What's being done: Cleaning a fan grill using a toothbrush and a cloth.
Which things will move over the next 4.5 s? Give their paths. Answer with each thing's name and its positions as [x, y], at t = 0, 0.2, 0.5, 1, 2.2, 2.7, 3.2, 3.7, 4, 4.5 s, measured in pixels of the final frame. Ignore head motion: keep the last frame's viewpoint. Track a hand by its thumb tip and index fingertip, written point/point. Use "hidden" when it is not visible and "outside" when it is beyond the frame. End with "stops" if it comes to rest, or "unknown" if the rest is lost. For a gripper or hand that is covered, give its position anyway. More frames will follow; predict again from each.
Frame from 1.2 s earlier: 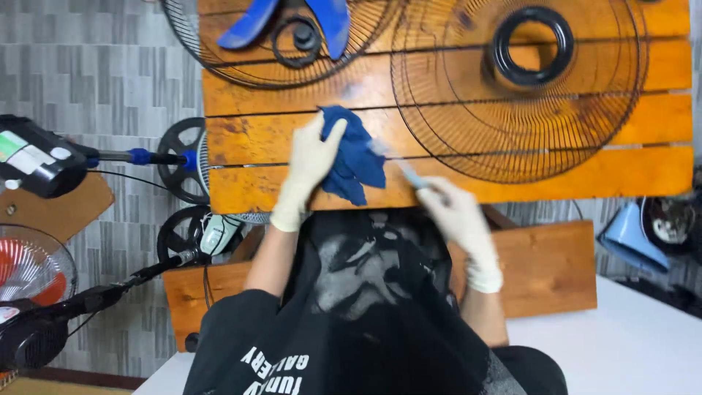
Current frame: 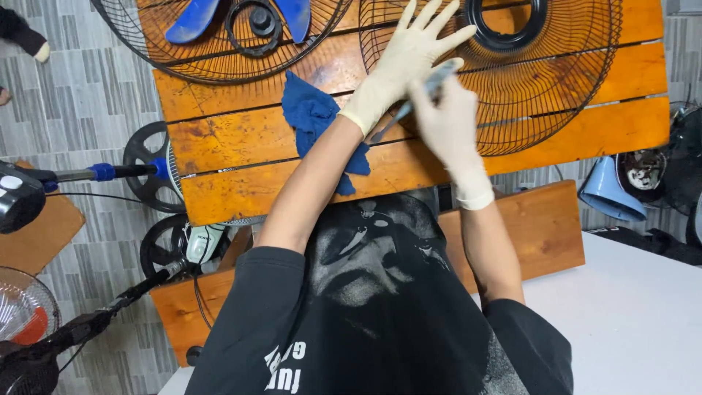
grey-teal toothbrush: [415, 101] [446, 97] [471, 118] [476, 116] hidden [453, 109] [506, 148] [503, 125] [471, 99] [481, 106]
left hand: [463, 69]/[477, 26] [465, 59]/[477, 27] [465, 59]/[477, 27] [467, 60]/[477, 29] [444, 69]/[462, 38] outside [460, 73]/[479, 47] [465, 70]/[485, 48] [468, 75]/[485, 45] [467, 69]/[487, 46]
right hand: [412, 81]/[416, 94] [450, 78]/[454, 82] [471, 102]/[478, 111] [475, 96]/[480, 103] [434, 82]/[433, 82] [461, 74]/[449, 89] [532, 112]/[516, 151] [539, 85]/[515, 123] [495, 56]/[469, 94] [507, 62]/[488, 93]

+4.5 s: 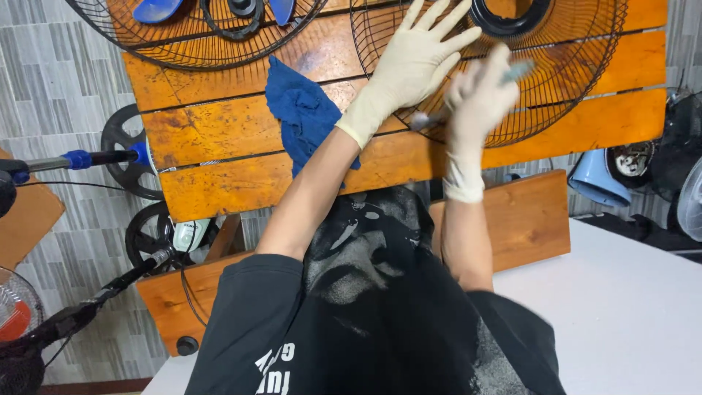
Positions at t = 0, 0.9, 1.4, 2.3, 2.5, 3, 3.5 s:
grey-teal toothbrush: [473, 95] [486, 116] [518, 108] [539, 93] [462, 95] [484, 112] [516, 122]
right hand: [501, 48]/[480, 81] [525, 77]/[493, 106] [565, 62]/[538, 97] [590, 39]/[564, 82] [490, 49]/[474, 85] [519, 74]/[488, 105] [553, 80]/[526, 112]

